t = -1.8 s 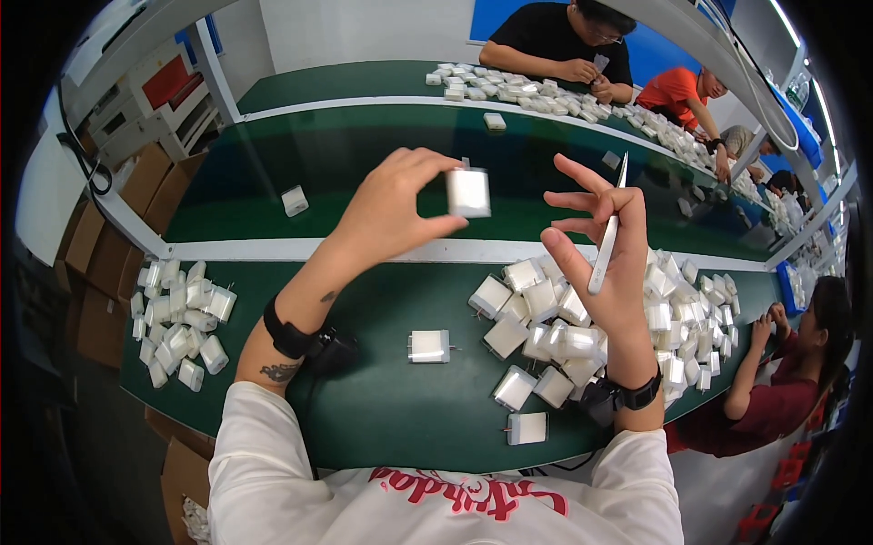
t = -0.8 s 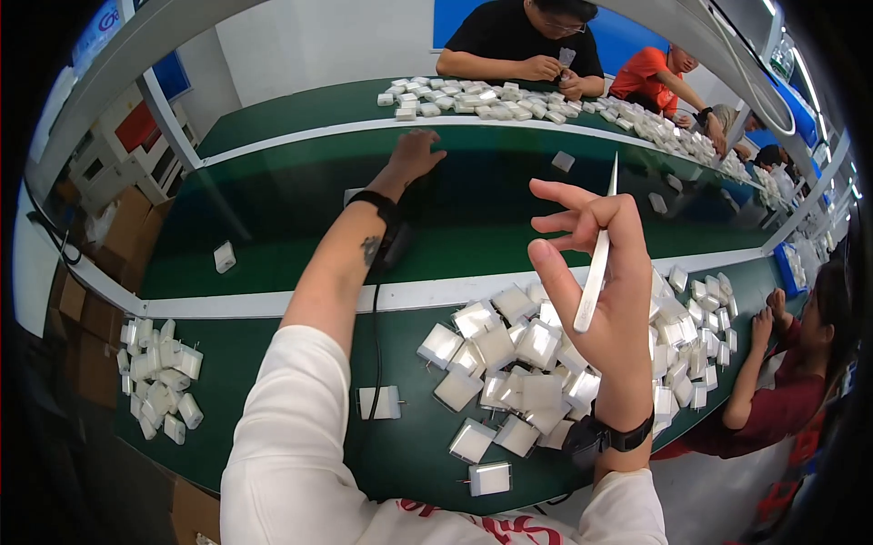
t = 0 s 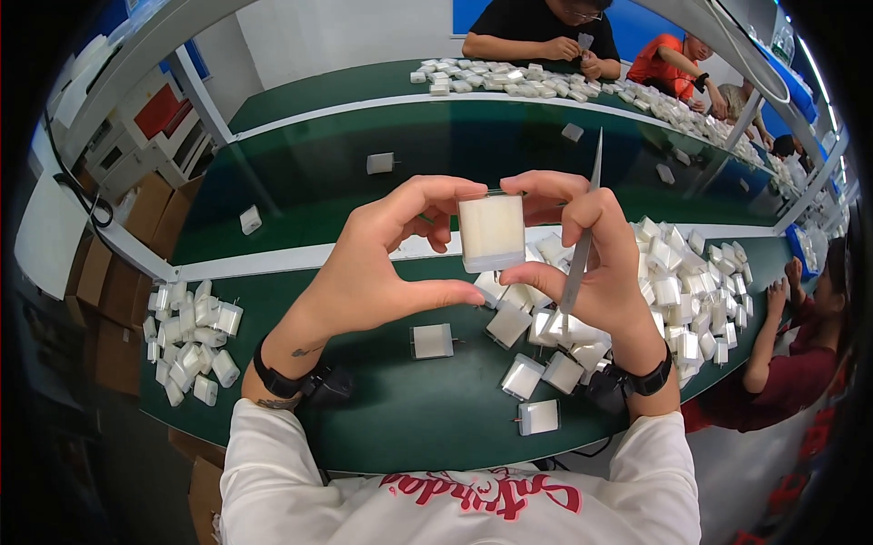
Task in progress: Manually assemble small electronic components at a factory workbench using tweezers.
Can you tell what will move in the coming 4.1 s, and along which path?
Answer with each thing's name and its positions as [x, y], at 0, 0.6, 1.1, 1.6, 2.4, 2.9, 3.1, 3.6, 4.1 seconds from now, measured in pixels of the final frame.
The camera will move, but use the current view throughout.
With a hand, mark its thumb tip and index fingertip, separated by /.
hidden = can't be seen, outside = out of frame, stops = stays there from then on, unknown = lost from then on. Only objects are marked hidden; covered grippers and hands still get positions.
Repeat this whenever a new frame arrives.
metal tweezers: [584, 238] [569, 232] [558, 231] [535, 227] [512, 232] [512, 230] [505, 238] [517, 227] [521, 232]
white translucent cartridge: [491, 232] [494, 236] [421, 180] [366, 142] stops
left hand: [480, 297]/[483, 189] [481, 273]/[485, 192] [432, 231]/[424, 167] [474, 285]/[469, 234] [462, 259]/[454, 248] [461, 257]/[452, 248] [455, 262]/[448, 247] [454, 261]/[449, 249] [461, 271]/[459, 257]
right hand: [504, 279]/[561, 238] [531, 239]/[550, 224] [509, 240]/[541, 220] [535, 246]/[513, 222] [487, 258]/[486, 237] [482, 260]/[485, 238] [480, 265]/[481, 241] [479, 263]/[484, 245] [481, 266]/[483, 251]

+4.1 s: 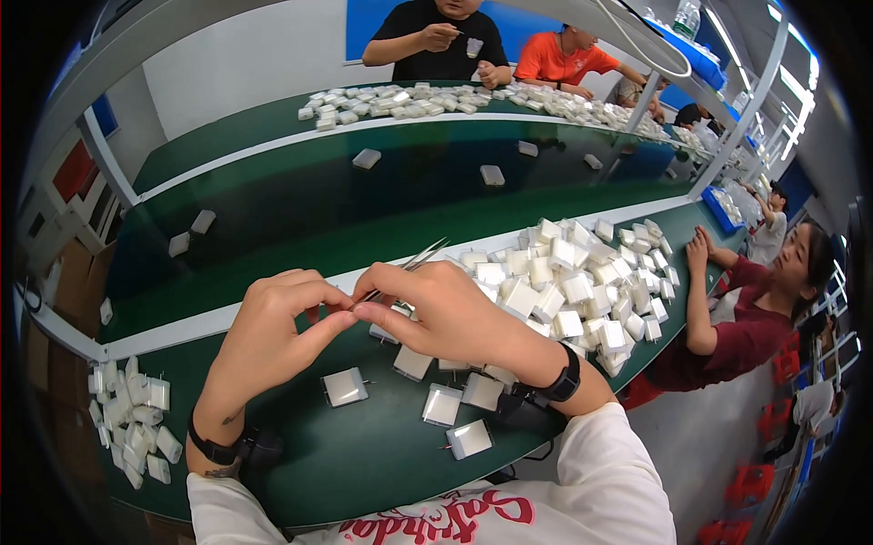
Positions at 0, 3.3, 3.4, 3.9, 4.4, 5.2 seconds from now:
metal tweezers: [398, 271] hidden hidden [696, 280] [632, 244] [708, 242]
white translucent cartridge: [366, 159] [366, 159] [366, 159] [414, 173] hidden hidden
left hand: [347, 322]/[343, 307] [371, 183]/[370, 152] [387, 205]/[388, 164] [386, 200]/[388, 156] [417, 323]/[419, 265] [427, 181]/[433, 159]

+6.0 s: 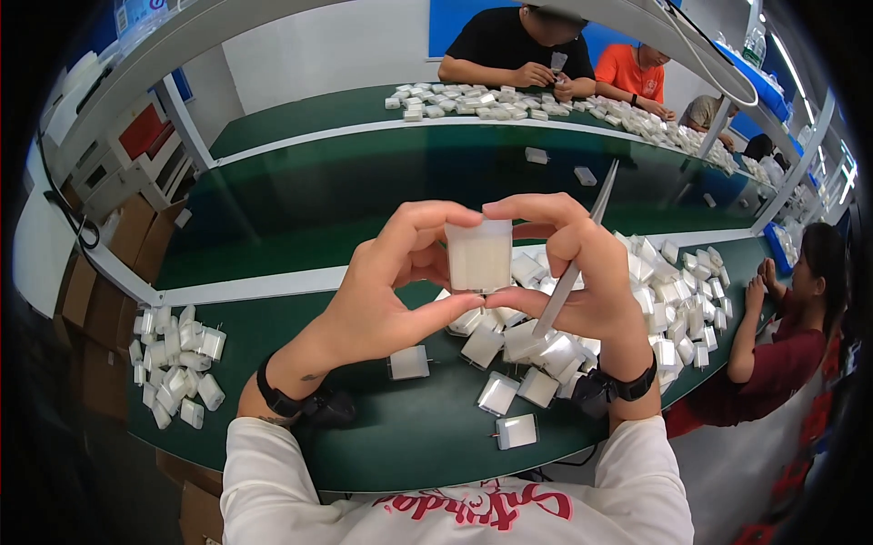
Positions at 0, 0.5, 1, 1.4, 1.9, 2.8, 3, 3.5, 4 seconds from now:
metal tweezers: [576, 259] [572, 259] [553, 258] [552, 255] [562, 263] [560, 234] [559, 232] [556, 239] [552, 254]
white translucent cartridge: [479, 255] [479, 262] [469, 254] [459, 253] [469, 256] [451, 242] [451, 245] [453, 250] [457, 259]
left hand: [474, 305]/[469, 213] [447, 294]/[459, 224] [437, 271]/[445, 230] [446, 264]/[450, 221] [463, 306]/[452, 214] [434, 260]/[440, 204] [433, 258]/[443, 207] [432, 255]/[450, 211] [437, 259]/[455, 222]
right hand: [490, 306]/[552, 262] [486, 310]/[550, 267] [474, 307]/[541, 262] [470, 296]/[535, 253] [474, 296]/[540, 259] [593, 199]/[557, 221] [590, 192]/[554, 222] [581, 194]/[543, 231] [560, 207]/[535, 251]

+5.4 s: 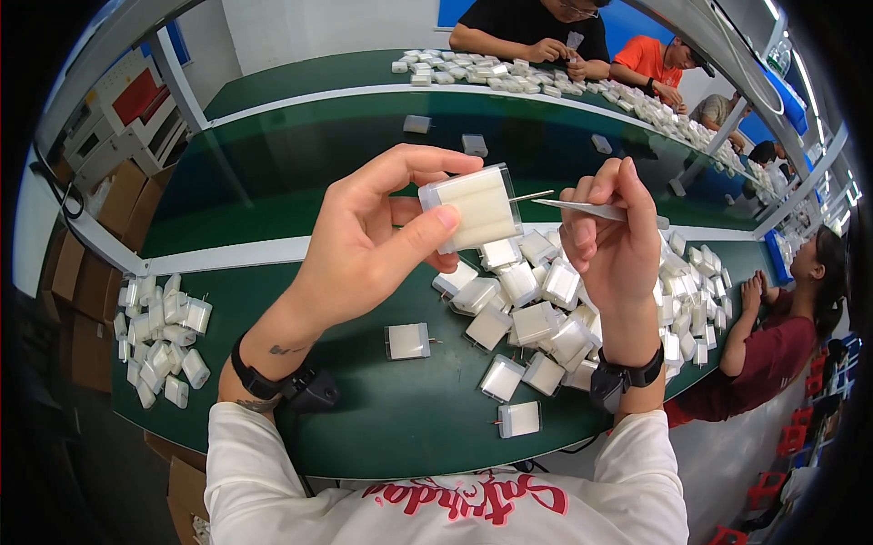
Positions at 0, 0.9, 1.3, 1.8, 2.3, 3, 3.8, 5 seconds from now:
metal tweezers: [597, 210] [579, 225] [615, 202] [626, 189] [588, 187] [573, 231] [565, 236] [555, 220]
white translucent cartridge: [471, 208] [477, 226] [423, 187] [195, 228] stops
white translucent cartridge: [416, 124] [416, 124] [416, 124] [373, 122] [467, 137] [482, 226] [489, 221] hidden
white translucent cartridge: [473, 144] [473, 144] [473, 144] [473, 144] [473, 144] [473, 144] [473, 144] [378, 139]
left hand: [451, 210]/[471, 164] [462, 224]/[481, 183] [407, 188]/[413, 162] [384, 135]/[362, 115] [437, 172]/[444, 106] [444, 231]/[462, 186] [467, 266]/[463, 180] [382, 166]/[362, 127]
right hand: [634, 160]/[598, 197] [590, 173]/[565, 217] [615, 163]/[603, 193] [656, 145]/[595, 187] [526, 199]/[565, 184] [482, 269]/[553, 231] [475, 269]/[547, 223] [495, 223]/[542, 207]

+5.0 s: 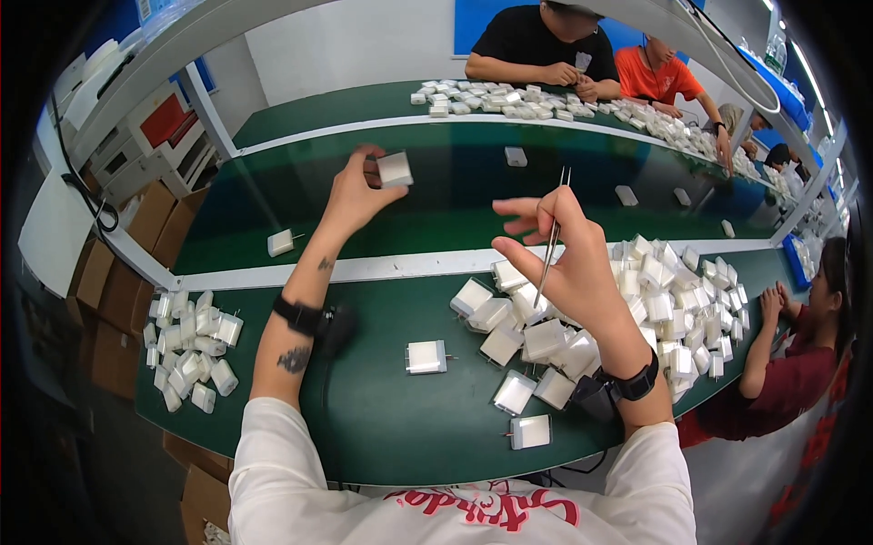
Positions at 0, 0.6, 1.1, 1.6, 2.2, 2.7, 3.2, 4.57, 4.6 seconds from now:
metal tweezers: [552, 238] [558, 273] [564, 288] [534, 273] [553, 272] [533, 253] [590, 221] [567, 267] [569, 267]
white translucent cartridge: [394, 170] [465, 260] [469, 264] [458, 257] [457, 253] [455, 238] hidden [317, 241] [317, 241]
white translucent cartridge: [516, 155] [516, 155] [516, 155] [516, 155] [516, 155] [516, 155] [516, 155] [483, 244] [483, 244]
left hand: [399, 196]/[380, 160] [465, 309]/[460, 220] [473, 302]/[468, 223] [462, 286]/[479, 192] [446, 278]/[459, 165] [438, 265]/[442, 207] [420, 179]/[414, 149] [477, 289]/[467, 209] [475, 289]/[468, 208]
right hand: [498, 245]/[540, 227] [481, 313]/[543, 268] [483, 301]/[543, 278] [486, 278]/[520, 259] [475, 289]/[536, 259] [476, 269]/[526, 244] [546, 193]/[577, 206] [492, 289]/[554, 258] [491, 287]/[553, 257]

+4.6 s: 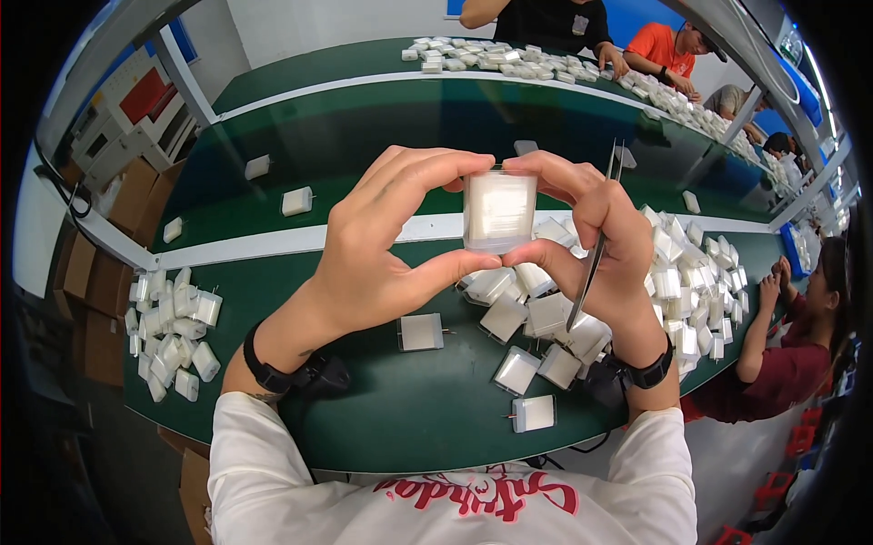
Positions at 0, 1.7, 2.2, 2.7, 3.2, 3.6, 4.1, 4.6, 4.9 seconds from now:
metal tweezers: [596, 241] hidden hidden hidden hidden [698, 227] [622, 246] [599, 250] [603, 244]
white translucent cartridge: [499, 210] [223, 209] stops
white translucent cartridge: [525, 147] [525, 147] [525, 147] [525, 147] [525, 147] [471, 137] [504, 224] [509, 239] [496, 218]
left hand: [485, 261]/[481, 165] [233, 431]/[229, 144] [83, 429]/[35, 297] unknown
right hand: [505, 260]/[579, 228] [782, 378]/[794, 278] [791, 435]/[812, 370] unknown

